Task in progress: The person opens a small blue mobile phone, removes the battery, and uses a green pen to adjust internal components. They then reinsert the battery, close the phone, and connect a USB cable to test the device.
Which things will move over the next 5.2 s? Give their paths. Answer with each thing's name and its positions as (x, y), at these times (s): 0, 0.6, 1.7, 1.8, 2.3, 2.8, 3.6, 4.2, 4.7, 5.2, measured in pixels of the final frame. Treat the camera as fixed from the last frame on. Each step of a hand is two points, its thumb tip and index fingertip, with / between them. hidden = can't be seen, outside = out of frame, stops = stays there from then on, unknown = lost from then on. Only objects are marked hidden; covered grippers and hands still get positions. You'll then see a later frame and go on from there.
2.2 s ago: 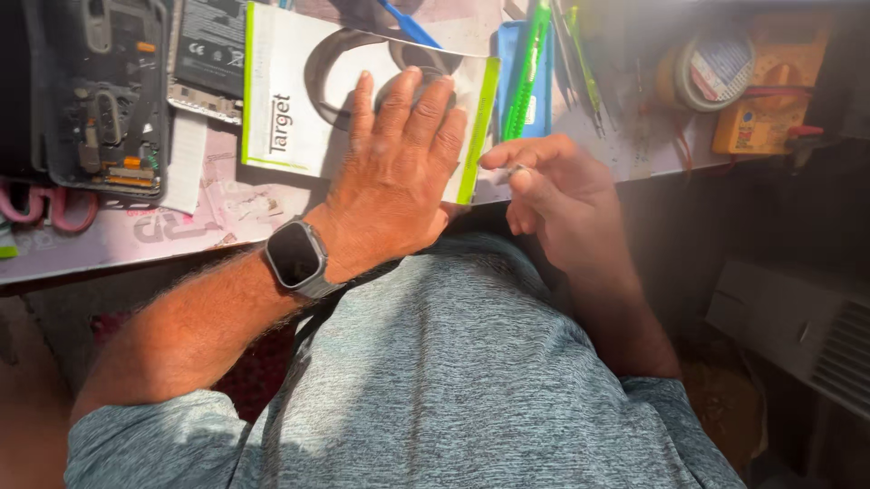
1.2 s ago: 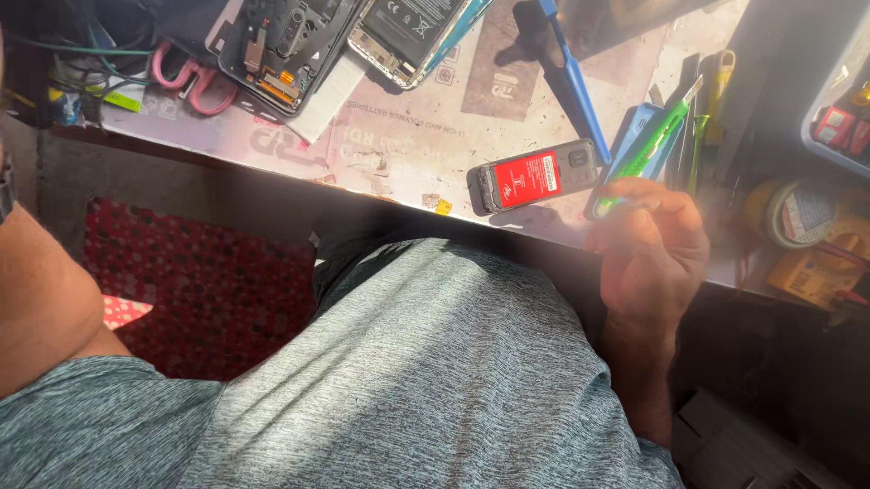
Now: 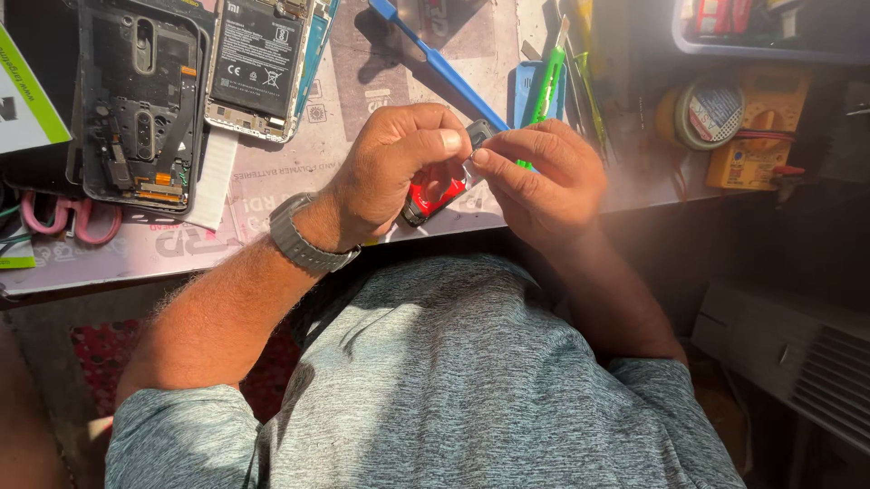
tiny thin metal piece: (469, 166) (485, 149) (466, 138) (468, 133) (470, 114) (461, 111) (466, 113) (470, 121) (474, 121) (478, 121)
left hand: (454, 146)/(466, 159) (471, 153)/(476, 142) (459, 131)/(454, 146) (453, 119)/(453, 140) (452, 91)/(457, 102) (455, 114)/(458, 99) (458, 119)/(464, 102) (459, 124)/(468, 108) (467, 121)/(476, 107) (462, 130)/(479, 115)
right hand: (469, 164)/(474, 153) (494, 156)/(507, 129) (475, 138)/(473, 136) (494, 127)/(490, 123) (472, 121)/(484, 85) (475, 118)/(476, 109) (476, 128)/(480, 105) (490, 136)/(485, 112) (491, 129)/(493, 111) (485, 128)/(496, 112)

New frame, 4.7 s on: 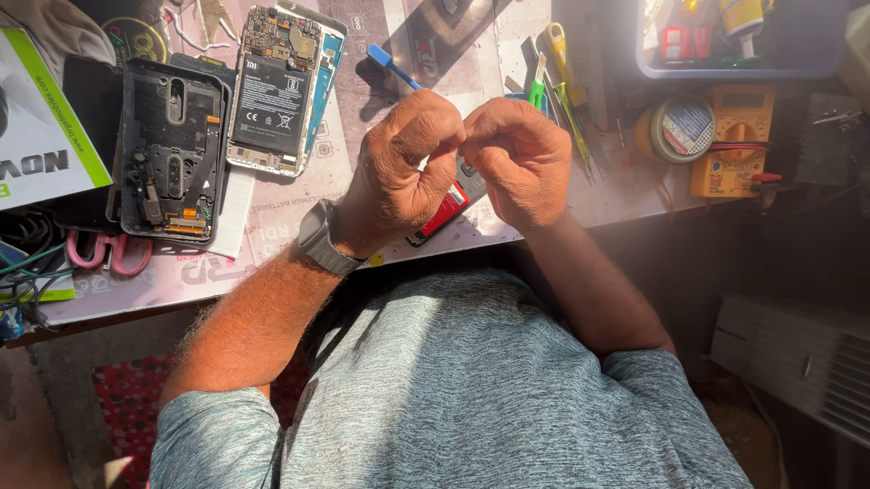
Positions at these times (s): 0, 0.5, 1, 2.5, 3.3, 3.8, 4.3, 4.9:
small phone with red battery: (451, 198) (451, 198) (451, 198) (455, 198) (461, 150) (456, 158) (453, 172) (450, 178)
tiny thin metal piece: (461, 145) (465, 145) (465, 146) (468, 215) hidden hidden hidden hidden
left hand: (454, 146)/(460, 133) (450, 154)/(463, 140) (447, 143)/(446, 145) (459, 218)/(428, 190) (465, 148)/(468, 127) (467, 152)/(473, 152) (461, 156)/(471, 167) (459, 157)/(467, 174)
right hand: (478, 152)/(478, 136) (472, 151)/(481, 137) (489, 163)/(508, 117) (477, 224)/(482, 217) (470, 176)/(472, 168) (485, 172)/(482, 165) (489, 165)/(487, 154) (475, 168)/(478, 162)

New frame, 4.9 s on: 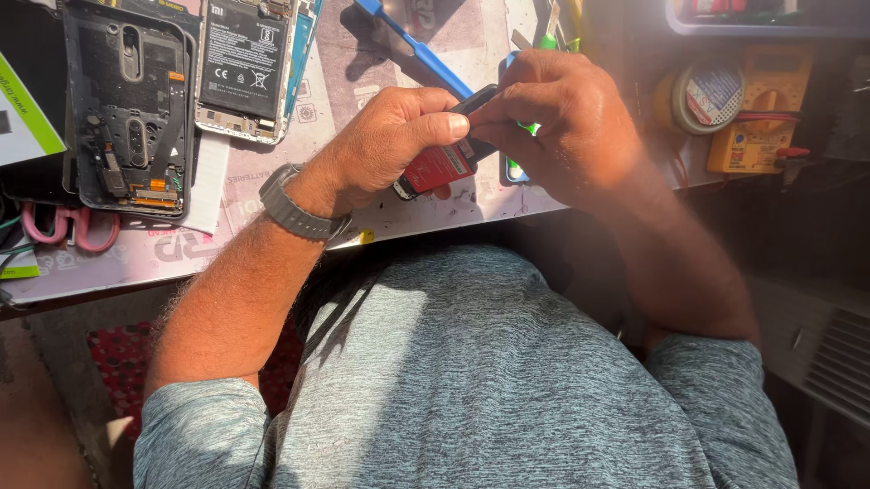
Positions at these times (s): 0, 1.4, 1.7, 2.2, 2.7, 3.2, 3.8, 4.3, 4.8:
small phone with red battery: (451, 145) (444, 153) (446, 156) (448, 156) (452, 155) (454, 154) (456, 104) (466, 101) (469, 115)
left hand: (462, 120)/(472, 140) (454, 113)/(464, 144) (457, 116)/(467, 146) (460, 115)/(461, 151) (441, 168)/(470, 153) (444, 169)/(473, 151) (451, 126)/(472, 86) (435, 102)/(471, 80) (449, 113)/(480, 92)
right hand: (481, 134)/(485, 126) (474, 136)/(463, 116) (478, 137)/(468, 122) (477, 138)/(468, 120) (480, 141)/(470, 124) (473, 130)/(472, 108) (466, 143)/(506, 71) (477, 125)/(489, 77) (484, 101)/(498, 77)

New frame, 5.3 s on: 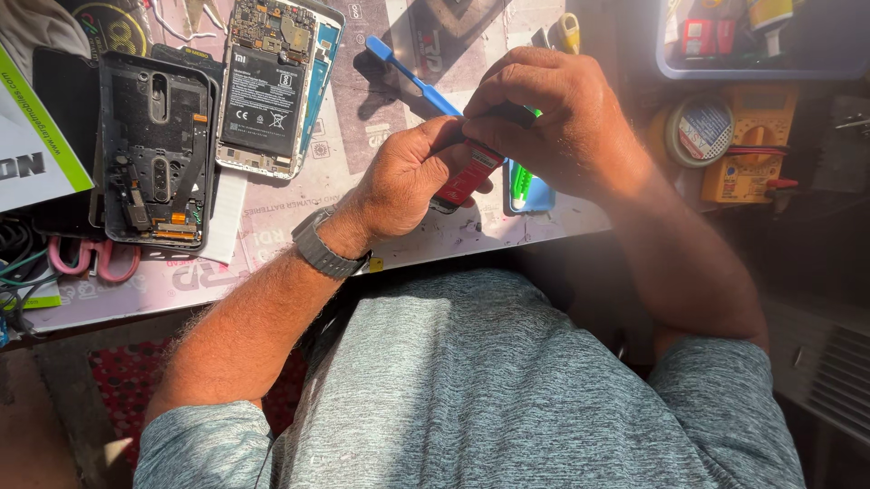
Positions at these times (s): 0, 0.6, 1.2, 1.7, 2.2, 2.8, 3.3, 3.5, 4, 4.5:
small phone with red battery: (477, 156) (478, 160) (470, 167) (458, 161) (461, 171) stops
left hand: (464, 150)/(487, 133) (463, 145)/(486, 142) (481, 158)/(479, 147) (467, 169)/(463, 145) (468, 183)/(467, 155) stops
right hand: (474, 128)/(480, 115) (477, 130)/(484, 111) (463, 133)/(481, 116) (460, 141)/(479, 123) (471, 145)/(484, 130) (473, 149)/(486, 131) (475, 148)/(483, 134) stops

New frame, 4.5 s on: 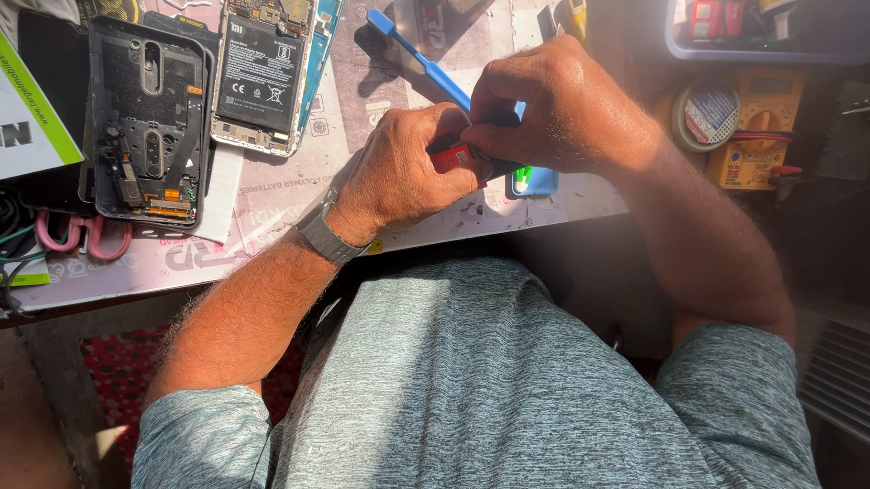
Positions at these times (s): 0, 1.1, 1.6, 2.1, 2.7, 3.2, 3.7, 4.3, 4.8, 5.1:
left hand: (473, 170)/(468, 143) (471, 165)/(458, 143) (474, 164)/(453, 146) (478, 166)/(455, 148) (475, 166)/(454, 148) (479, 166)/(455, 149) (472, 174)/(458, 149) (456, 175)/(457, 145) (459, 163)/(475, 139) (458, 161)/(478, 137)

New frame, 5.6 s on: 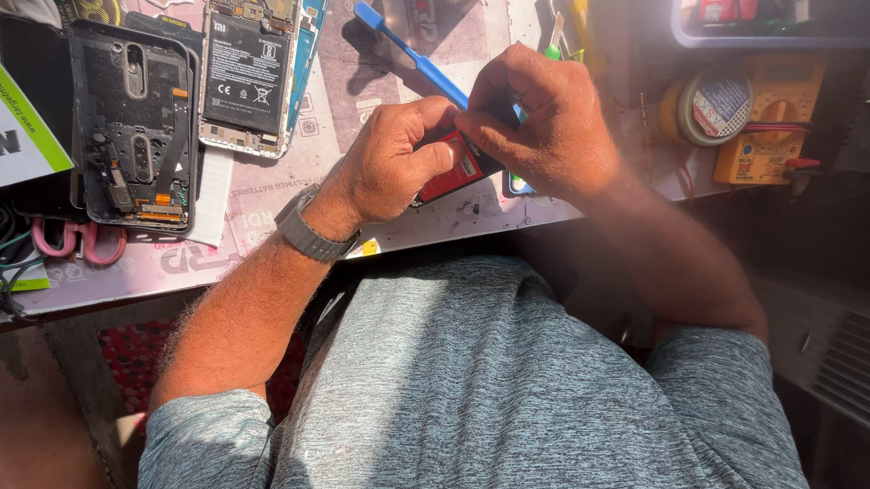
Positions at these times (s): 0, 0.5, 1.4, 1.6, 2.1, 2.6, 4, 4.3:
small phone with red battery: (461, 156) (462, 155) (464, 156) (464, 151) (471, 149) (470, 149) (445, 123) (445, 107)
left hand: (446, 155)/(476, 133) (452, 151)/(470, 132) (455, 156)/(471, 130) (459, 151)/(460, 141) (465, 143)/(459, 144) (463, 143)/(457, 144) (443, 96)/(458, 87) (436, 95)/(452, 82)
right hand: (459, 124)/(479, 102) (471, 126)/(482, 96) (479, 149)/(484, 103) (481, 162)/(487, 105) (471, 176)/(479, 118) (469, 173)/(479, 122) (468, 115)/(459, 76) (470, 97)/(458, 89)

